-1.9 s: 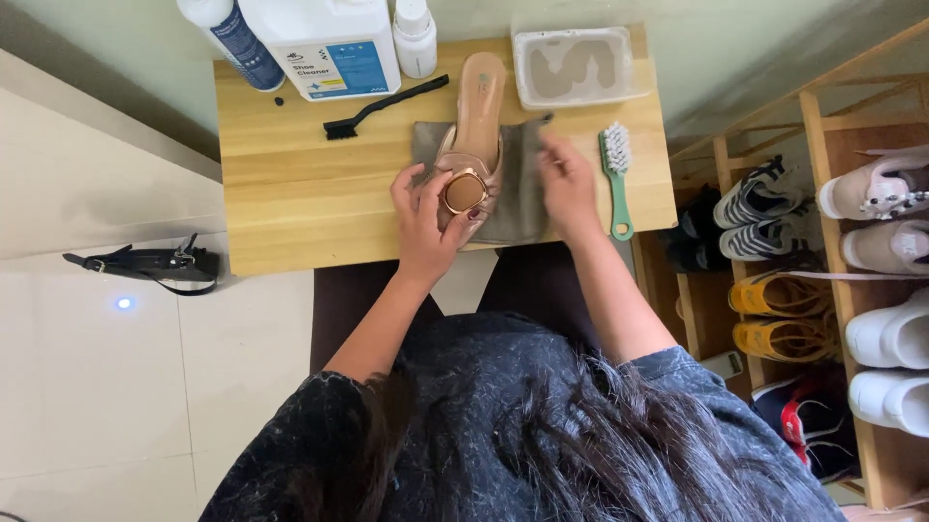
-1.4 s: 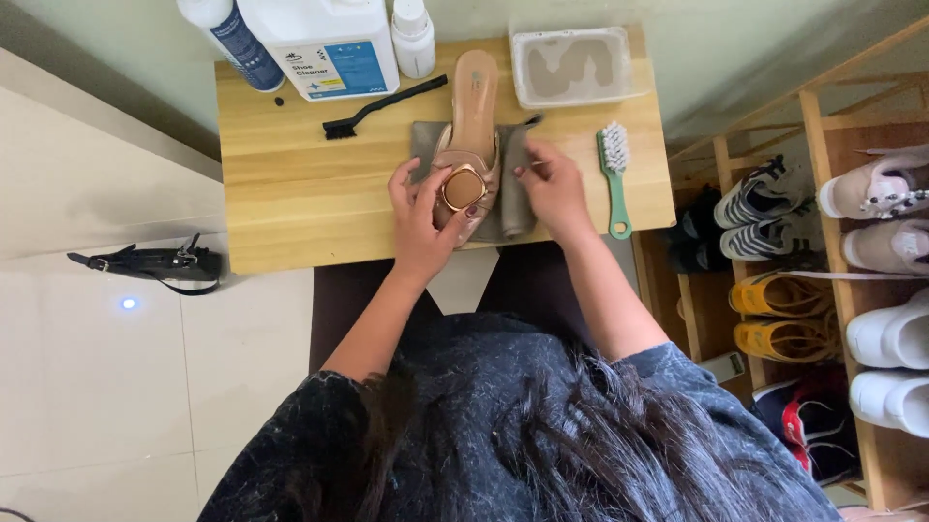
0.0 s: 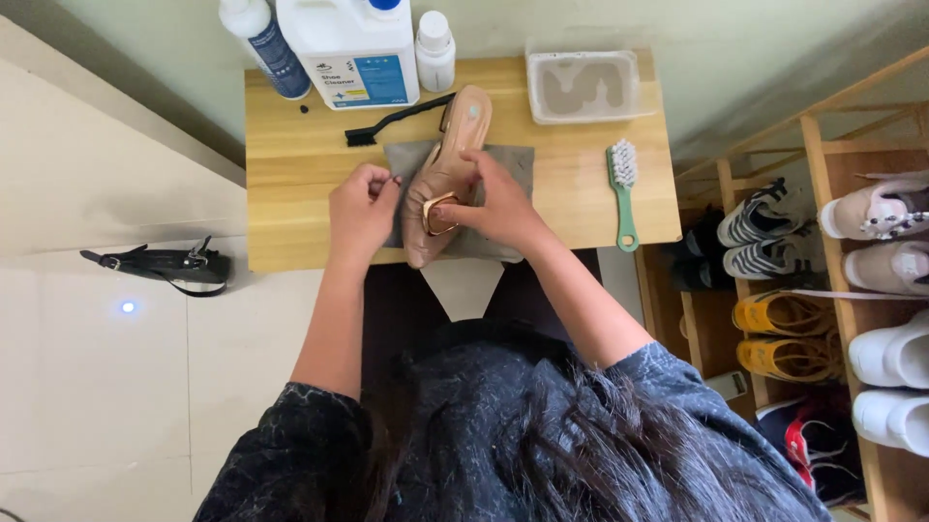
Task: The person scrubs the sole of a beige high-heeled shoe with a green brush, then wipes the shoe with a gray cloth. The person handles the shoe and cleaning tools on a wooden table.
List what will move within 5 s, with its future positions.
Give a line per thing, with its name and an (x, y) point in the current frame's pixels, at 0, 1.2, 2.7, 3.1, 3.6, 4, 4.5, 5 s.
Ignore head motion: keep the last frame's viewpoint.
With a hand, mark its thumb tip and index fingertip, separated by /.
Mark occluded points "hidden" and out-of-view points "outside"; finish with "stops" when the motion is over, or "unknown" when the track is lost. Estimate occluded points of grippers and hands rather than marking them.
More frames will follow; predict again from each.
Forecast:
beige heeled mule with gold buckle: (450, 171) (479, 184) (473, 183) (472, 181) (466, 177) (437, 175) (440, 176) (359, 180)
gray cloth: (414, 171) (456, 208) (447, 211) (441, 199) (481, 198) (481, 198) (481, 198) (449, 206)
left hand: (399, 183)/(394, 182) (434, 193)/(485, 169) (433, 190)/(477, 169) (407, 195)/(423, 162) (366, 186)/(366, 141) (416, 234)/(410, 169) (447, 231)/(424, 194) (375, 242)/(325, 210)
right hand: (433, 214)/(461, 156) (486, 228)/(483, 189) (477, 212)/(478, 198) (476, 212)/(477, 197) (468, 211)/(472, 188) (430, 229)/(428, 182) (533, 210)/(545, 181) (500, 205)/(512, 200)

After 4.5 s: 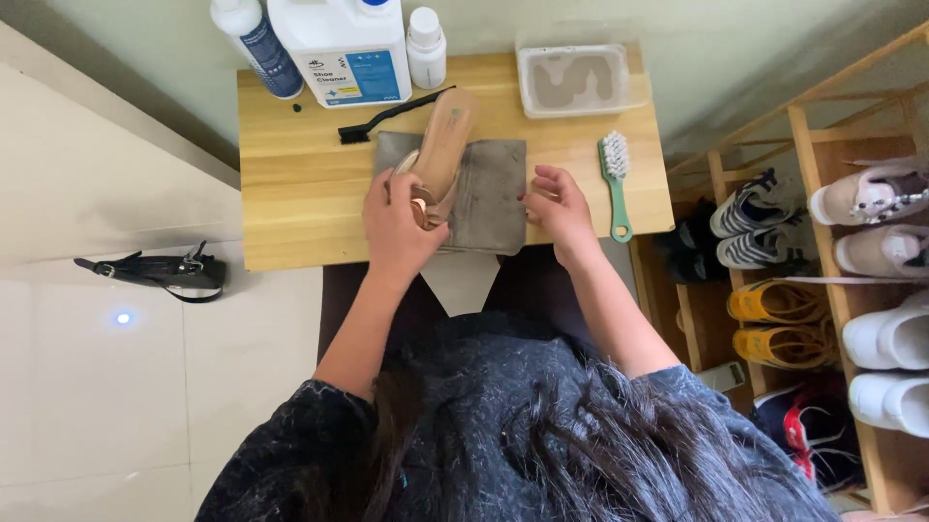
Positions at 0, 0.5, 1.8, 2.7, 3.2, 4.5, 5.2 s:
beige heeled mule with gold buckle: (434, 168) (352, 172) (388, 191) (442, 194) (423, 196) stops
gray cloth: (472, 193) (443, 195) (500, 187) (584, 117) (458, 177) (471, 198) (462, 186)
left hand: (442, 224)/(418, 186) (370, 235)/(320, 203) (388, 254)/(357, 209) (414, 243)/(423, 173) (407, 242)/(403, 151) (410, 238)/(410, 140) (407, 239)/(410, 140)
right hand: (527, 200)/(538, 171) (494, 197)/(506, 193) (497, 189)/(540, 155) (589, 153)/(591, 150) (474, 232)/(480, 205) (482, 216)/(459, 186) (483, 234)/(478, 207)

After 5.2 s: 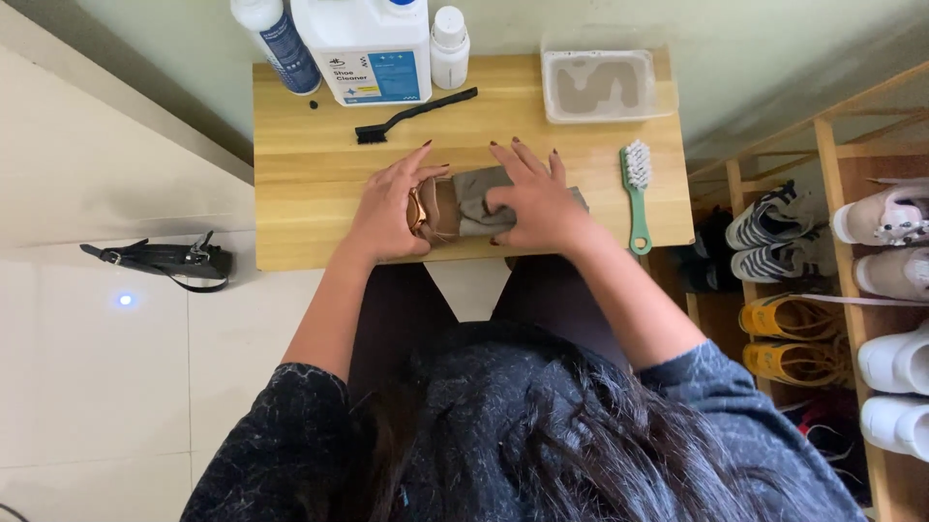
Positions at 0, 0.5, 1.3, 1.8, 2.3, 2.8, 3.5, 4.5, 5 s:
gray cloth: (491, 202) (491, 182) (477, 217) (481, 208) (466, 203) (475, 205) (474, 203) (477, 203) (465, 206)
left hand: (424, 246)/(431, 144) (424, 247)/(432, 143) (424, 247)/(423, 141) (432, 255)/(420, 166) (435, 249)/(422, 171) (437, 249)/(422, 171) (435, 253)/(423, 173) (436, 248)/(429, 178) (437, 248)/(429, 180)
right hand: (501, 243)/(497, 214) (497, 195)/(483, 175) (437, 203)/(455, 185) (489, 225)/(487, 189) (463, 205)/(454, 189) (492, 199)/(485, 183) (482, 200)/(479, 182) (487, 214)/(479, 177) (459, 199)/(448, 185)

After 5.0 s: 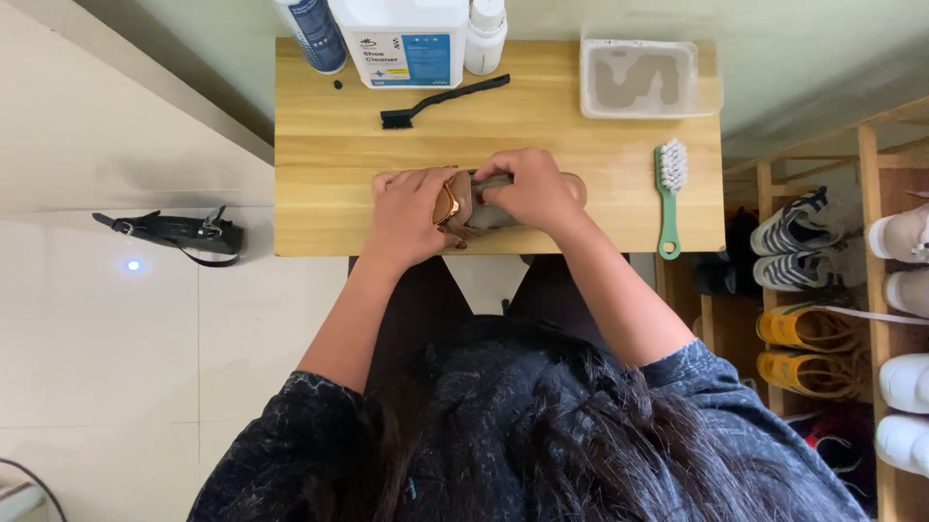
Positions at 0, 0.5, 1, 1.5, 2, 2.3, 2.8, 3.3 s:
right hand: (486, 195)/(476, 180) (511, 197)/(530, 170) (514, 198)/(547, 155) (503, 223)/(515, 172) (503, 223)/(495, 183) (499, 225)/(489, 190) (510, 225)/(502, 192) (489, 201)/(483, 186)

